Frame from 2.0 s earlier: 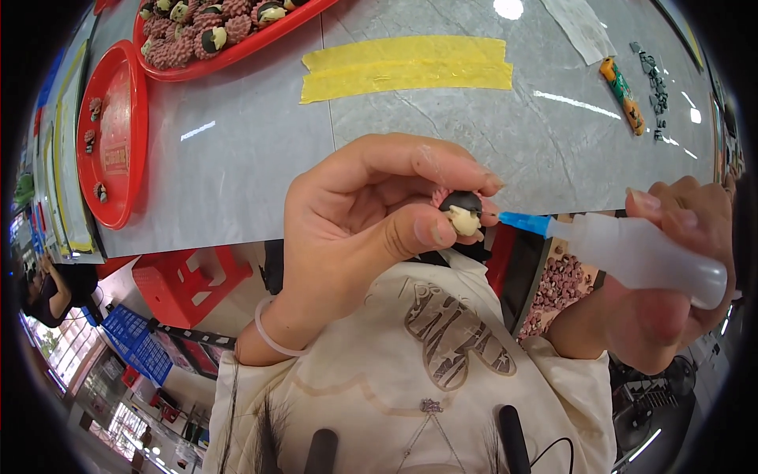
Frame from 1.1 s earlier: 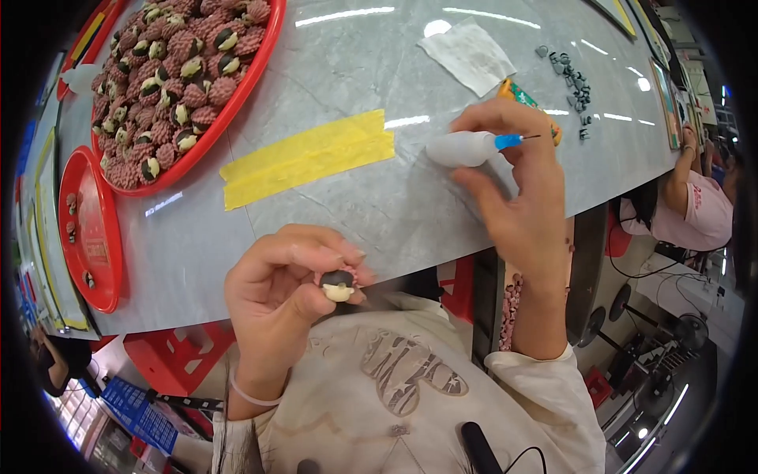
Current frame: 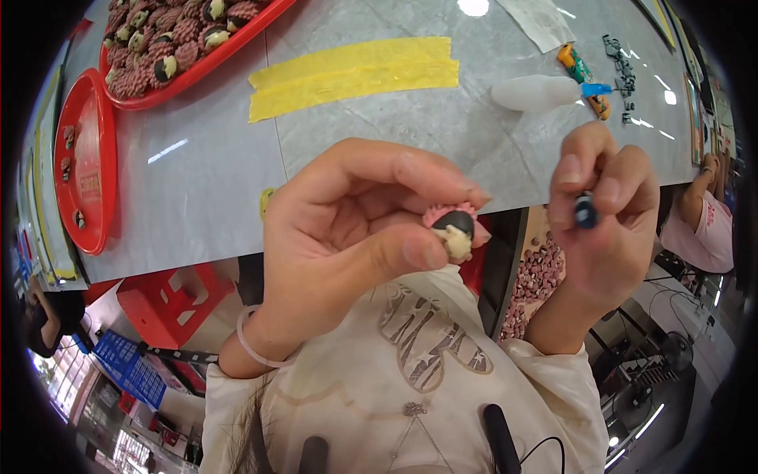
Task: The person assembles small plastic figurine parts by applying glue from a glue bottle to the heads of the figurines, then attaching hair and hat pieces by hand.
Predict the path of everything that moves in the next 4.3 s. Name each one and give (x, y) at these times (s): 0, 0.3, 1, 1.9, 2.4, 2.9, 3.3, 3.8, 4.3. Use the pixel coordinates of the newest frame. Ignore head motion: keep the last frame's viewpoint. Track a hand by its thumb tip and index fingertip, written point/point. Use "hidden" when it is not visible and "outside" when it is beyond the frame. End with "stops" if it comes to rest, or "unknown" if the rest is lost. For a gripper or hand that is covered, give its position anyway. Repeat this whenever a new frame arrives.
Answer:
glue bottle with blue needle tip: (539, 92) (539, 92) (539, 92) (539, 92) (602, 164) (609, 231) (587, 253) (636, 168) (531, 92)
figurine head with pink hat: (452, 230) (444, 247) (316, 214) hidden hidden hidden hidden hidden hidden
figurine head with pink hat: hidden hidden hidden hidden (324, 234) (393, 222) (393, 223) (392, 209) (372, 216)
small blue-grey figurine body: (585, 211) (486, 247) (341, 230) hidden hidden hidden hidden hidden hidden
left hand: (448, 244)/(426, 174) (435, 276)/(421, 192) (312, 279)/(315, 139) (105, 39)/(101, 28) (342, 272)/(342, 214) (368, 251)/(373, 169) (386, 243)/(382, 166) (379, 229)/(378, 162) (374, 229)/(368, 182)
right hand: (606, 248)/(603, 182) (491, 281)/(527, 243) (449, 276)/(467, 242) (590, 124)/(599, 96) (597, 202)/(597, 132) (658, 309)/(644, 163) (640, 303)/(634, 156) (646, 232)/(645, 146) (589, 97)/(601, 69)

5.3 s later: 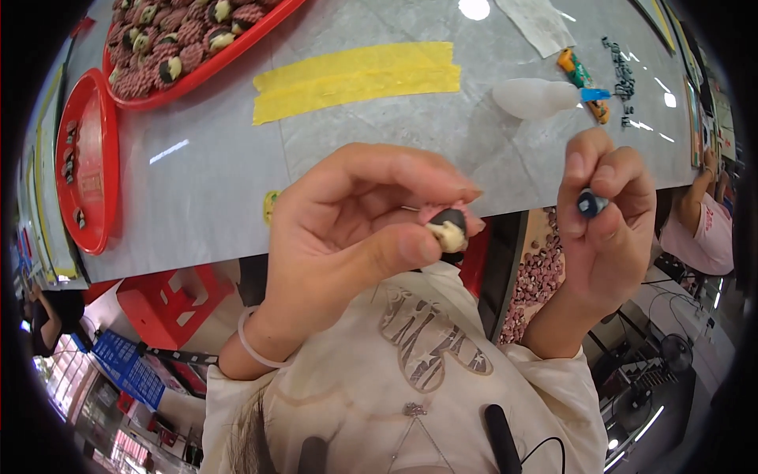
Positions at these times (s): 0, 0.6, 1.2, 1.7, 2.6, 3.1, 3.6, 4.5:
glue bottle with blue needle tip: (537, 97) (537, 97) (537, 97) (537, 97) (601, 160) (612, 200) (572, 272) (525, 95)
figurine head with pink hat: (445, 229) (451, 227) (417, 231) (69, 131) (69, 131) (69, 131) (69, 131) hidden
figurine head with pink hat: hidden hidden hidden hidden (339, 230) (383, 224) (396, 222) (392, 212)
small blue-grey figurine body: (590, 204) (463, 246) (382, 265) hidden hidden hidden hidden hidden
left hand: (446, 244)/(428, 177) (426, 292)/(410, 203) (349, 303)/(349, 170) outside (359, 274)/(355, 195) (372, 241)/(382, 175) (390, 234)/(391, 169) (379, 221)/(373, 179)
right hand: (620, 235)/(605, 180) (455, 274)/(495, 239) (437, 282)/(451, 226) (607, 203)/(594, 150) (616, 187)/(609, 115) (675, 234)/(630, 133) (633, 358)/(631, 206) (623, 105)/(632, 95)

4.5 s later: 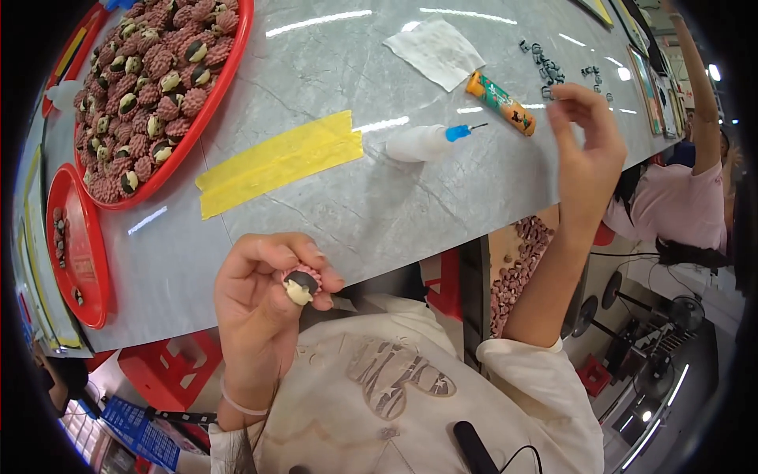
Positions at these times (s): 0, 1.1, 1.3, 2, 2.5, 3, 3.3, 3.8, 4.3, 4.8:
glue bottle with blue needle tip: (420, 143) (420, 143) (420, 143) (420, 143) (420, 143) (420, 143) (463, 161) (496, 262) (477, 279) (437, 314)
figurine head with pink hat: (301, 284) (340, 309) (342, 313) (179, 318) hidden hidden hidden hidden hidden hidden
figurine head with pink hat: hidden hidden hidden hidden hidden hidden (256, 307) (315, 303) (307, 289) (314, 289)
small blue-grey figurine body: (547, 92) (374, 307) (367, 314) (173, 344) hidden hidden hidden hidden hidden hidden
left hand: (283, 296)/(289, 258) (326, 338)/(326, 267) (339, 352)/(326, 284) (208, 385)/(166, 279) (104, 137)/(102, 108) (126, 197)/(101, 177) (276, 330)/(255, 273) (297, 330)/(312, 256) (285, 315)/(312, 241) (297, 308)/(314, 245)
right hand: (543, 109)/(551, 95) (385, 324)/(403, 287) (378, 316)/(390, 309) (453, 318)/(449, 207) (523, 196)/(512, 153) (435, 176)/(440, 127) (475, 184)/(458, 135) (566, 290)/(521, 182) (543, 317)/(515, 192) (515, 392)/(524, 239)

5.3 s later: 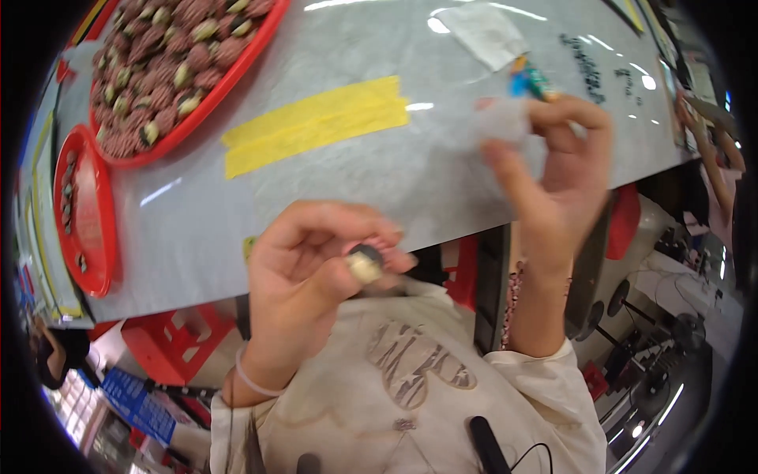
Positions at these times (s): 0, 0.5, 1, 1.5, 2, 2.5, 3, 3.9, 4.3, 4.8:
glue bottle with blue needle tip: (503, 118) (478, 121) stops
figurine head with pink hat: (366, 261) (356, 262) (346, 264) (391, 263) (417, 261) (417, 268) (417, 251) (328, 239) (159, 188) (72, 157)
small blue-grey figurine body: (595, 119) (596, 118) (610, 148) (550, 205) (418, 284) (412, 279) (413, 269) (287, 277) (132, 215) (65, 174)
right hand: (501, 144)/(543, 108) (598, 123)/(602, 113) (620, 150)/(611, 128) (584, 203)/(545, 166) (426, 323)/(456, 262) (396, 303)/(422, 272) (410, 267)/(420, 263) (446, 260)/(451, 197) (523, 200)/(520, 170) (560, 159)/(557, 131)

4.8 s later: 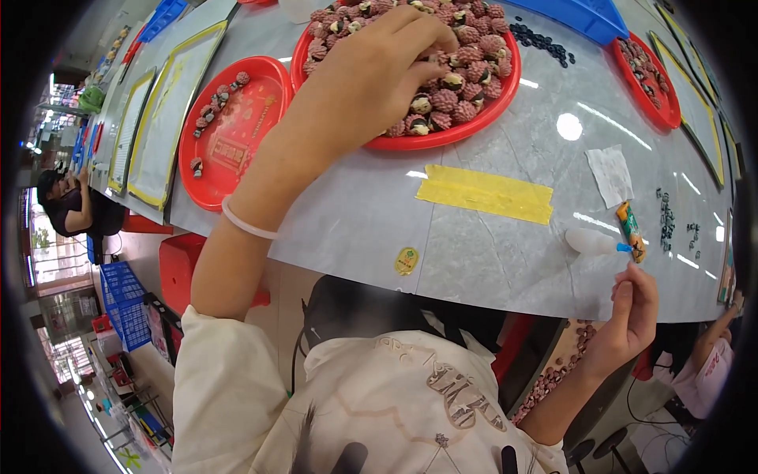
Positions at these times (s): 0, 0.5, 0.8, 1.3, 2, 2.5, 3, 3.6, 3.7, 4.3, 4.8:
glue bottle with blue needle tip: (591, 242) (610, 272) (618, 287) (596, 313) (622, 328) (603, 323) (585, 348) (598, 243) (584, 242) stops
figurine head with pink hat: hidden (469, 246) (477, 269) (492, 304) (491, 314) (494, 315) (493, 312) (457, 307) (449, 302) (461, 305) (504, 316)
small blue-grey figurine body: hidden hidden hidden hidden hidden hidden hidden hidden hidden (667, 247) (539, 326)
left hand: (444, 72)/(450, 54) (456, 240)/(472, 229) (478, 270)/(484, 248) (500, 316)/(499, 279) (497, 314)/(498, 283) (502, 314)/(506, 286) (500, 311)/(500, 282) (496, 305)/(499, 286) (492, 301)/(492, 281) (499, 300)/(503, 278) (518, 312)/(509, 276)
right hand: (626, 284)/(631, 266) (622, 269)/(625, 233) (625, 307)/(633, 257) (626, 331)/(617, 280) (637, 363)/(651, 304) (635, 372)/(637, 306) (623, 369)/(639, 309) (587, 256)/(619, 237) (607, 255)/(629, 233) (673, 259)/(676, 241) (541, 334)/(564, 311)

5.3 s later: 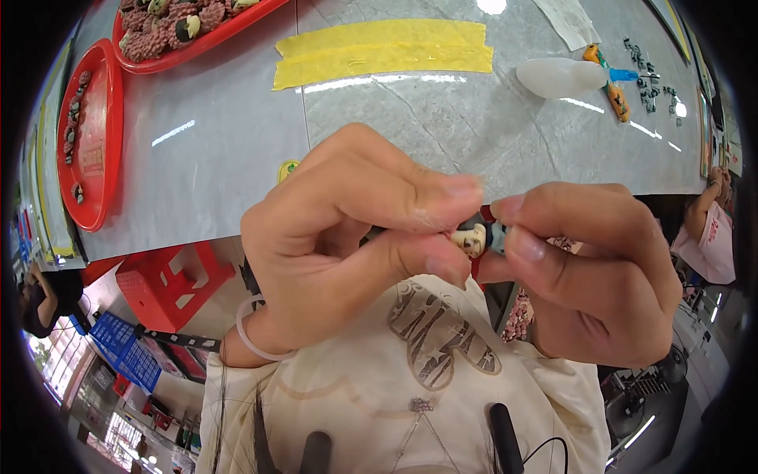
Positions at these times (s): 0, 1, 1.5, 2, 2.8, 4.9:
figurine head with pink hat: (470, 238) (95, 153) (99, 174) (99, 174) hidden hidden
small blue-grey figurine body: (497, 238) (107, 145) (105, 168) (105, 168) hidden hidden
left hand: (464, 281)/(434, 203) (69, 193)/(51, 170) (109, 246)/(112, 232) (65, 122)/(68, 111) (140, 201)/(118, 154) (299, 153)/(309, 126)
right hand: (507, 230)/(540, 232) (534, 179)/(532, 125) (496, 163)/(492, 129) (526, 161)/(516, 146) (534, 170)/(530, 153) (447, 239)/(446, 208)

